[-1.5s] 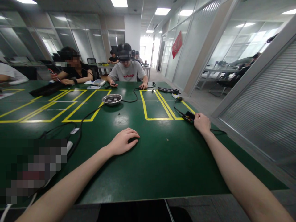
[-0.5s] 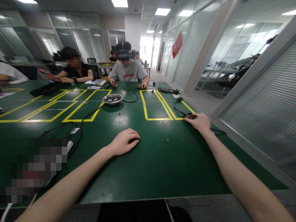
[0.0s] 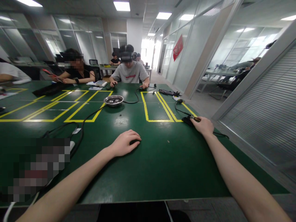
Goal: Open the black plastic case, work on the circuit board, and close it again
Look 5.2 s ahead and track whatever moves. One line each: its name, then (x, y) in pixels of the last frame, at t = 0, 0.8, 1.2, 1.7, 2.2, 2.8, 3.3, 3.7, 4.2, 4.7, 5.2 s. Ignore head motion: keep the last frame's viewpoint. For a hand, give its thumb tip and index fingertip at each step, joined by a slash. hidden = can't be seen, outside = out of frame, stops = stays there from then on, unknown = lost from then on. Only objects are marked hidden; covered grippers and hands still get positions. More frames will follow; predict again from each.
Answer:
green circuit board with attached power cable: (196, 119) (149, 145) (147, 141) (141, 139) (139, 138) (138, 136) (138, 136) (139, 135) (140, 134) (140, 144) (140, 144)
black plastic case top half: hidden (138, 145) (139, 128) stops
black plastic case bottom half: (187, 121) (143, 145) stops
left hand: (139, 142)/(141, 143) (146, 159)/(143, 146) (141, 152)/(141, 139) (135, 144)/(136, 132) (135, 144)/(138, 131) (136, 140)/(138, 131) (135, 140)/(138, 131) (134, 140)/(139, 132) (132, 128)/(128, 134) (133, 134)/(125, 143) (135, 135)/(128, 144)
right hand: (189, 119)/(192, 119) (147, 150)/(146, 143) (151, 144)/(150, 138) (155, 134)/(164, 140) (153, 134)/(162, 139) (152, 132)/(162, 138) (152, 131)/(162, 138) (152, 130)/(162, 138) (155, 128)/(162, 136) (155, 137)/(163, 142) (150, 144)/(147, 143)

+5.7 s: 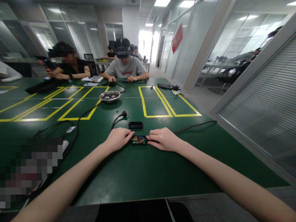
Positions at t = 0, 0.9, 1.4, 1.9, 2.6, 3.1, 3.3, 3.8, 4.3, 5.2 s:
black plastic case top half: (136, 125) (138, 130) (139, 134) (140, 136) (137, 136) (138, 136) (138, 138) (142, 135) (142, 138) (142, 138)
left hand: (133, 132)/(128, 140) (137, 144)/(136, 135) (136, 142)/(142, 133) (136, 144)/(139, 134) (136, 146)/(140, 136) (137, 146)/(139, 138) (136, 146)/(138, 138) (138, 140)/(140, 135) (140, 143)/(142, 136) (140, 142)/(142, 137)
right hand: (147, 142)/(147, 141) (146, 139)/(140, 132) (149, 137)/(145, 132) (148, 139)/(149, 138) (147, 144)/(144, 143) (146, 146)/(140, 140) (145, 146)/(137, 137) (143, 142)/(139, 134) (143, 142)/(140, 137) (144, 142)/(142, 138)

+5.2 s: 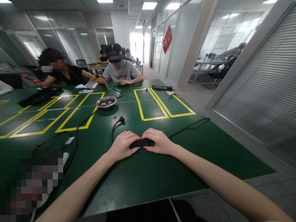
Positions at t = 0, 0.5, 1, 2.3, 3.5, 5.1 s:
black plastic case top half: (141, 142) (141, 142) (140, 142) (139, 140) (179, 111) (189, 112)
black plastic case bottom half: (141, 146) (141, 145) (140, 145) (139, 143) (178, 115) (188, 114)
right hand: (144, 145)/(141, 142) (147, 145)/(144, 142) (145, 148)/(143, 146) (143, 149)/(136, 139) (175, 116)/(176, 109) (184, 114)/(186, 109)

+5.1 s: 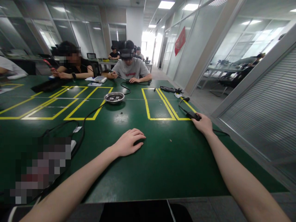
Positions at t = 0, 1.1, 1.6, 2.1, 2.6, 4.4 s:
right hand: (191, 118)/(193, 113) (201, 113)/(200, 115) (198, 114)/(196, 115) (197, 117)/(195, 117) (192, 116)/(194, 118) (189, 118)/(191, 118)

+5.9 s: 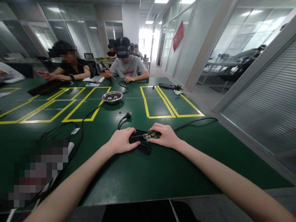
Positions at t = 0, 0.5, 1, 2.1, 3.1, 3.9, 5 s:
green circuit board with attached power cable: (150, 136) (151, 135) (149, 137) (144, 139) (143, 138) (145, 145) (144, 145)
left hand: (139, 142)/(135, 136) (138, 141)/(133, 137) (140, 146)/(135, 140) (141, 144)/(137, 137) (133, 138)/(132, 141) (134, 146)/(128, 150) (133, 146)/(135, 147)
right hand: (146, 141)/(148, 134) (147, 140)/(156, 138) (150, 139)/(152, 137) (146, 143)/(143, 136) (154, 132)/(163, 137) (155, 137)/(166, 140) (152, 142)/(157, 146)

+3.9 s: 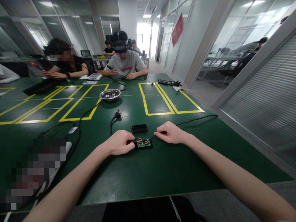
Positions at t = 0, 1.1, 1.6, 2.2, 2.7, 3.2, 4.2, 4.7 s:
black plastic case top half: (140, 128) (140, 128) (140, 128) (140, 128) (142, 131) (143, 139) (143, 136) (144, 136)
black plastic case bottom half: (144, 146) (144, 146) (144, 140) (144, 141) (144, 143) (143, 143) (143, 139) (144, 139)
left hand: (132, 144)/(127, 148) (132, 144)/(133, 144) (133, 139)/(133, 141) (134, 134)/(137, 134) (135, 132)/(136, 135) (141, 148)/(143, 138) (142, 141)/(137, 138) (143, 141)/(143, 135)
right hand: (154, 134)/(165, 137) (151, 140)/(156, 143) (150, 133)/(155, 136) (149, 133)/(154, 134) (149, 133)/(148, 129) (148, 143)/(151, 137) (146, 139)/(143, 134) (145, 141)/(141, 134)

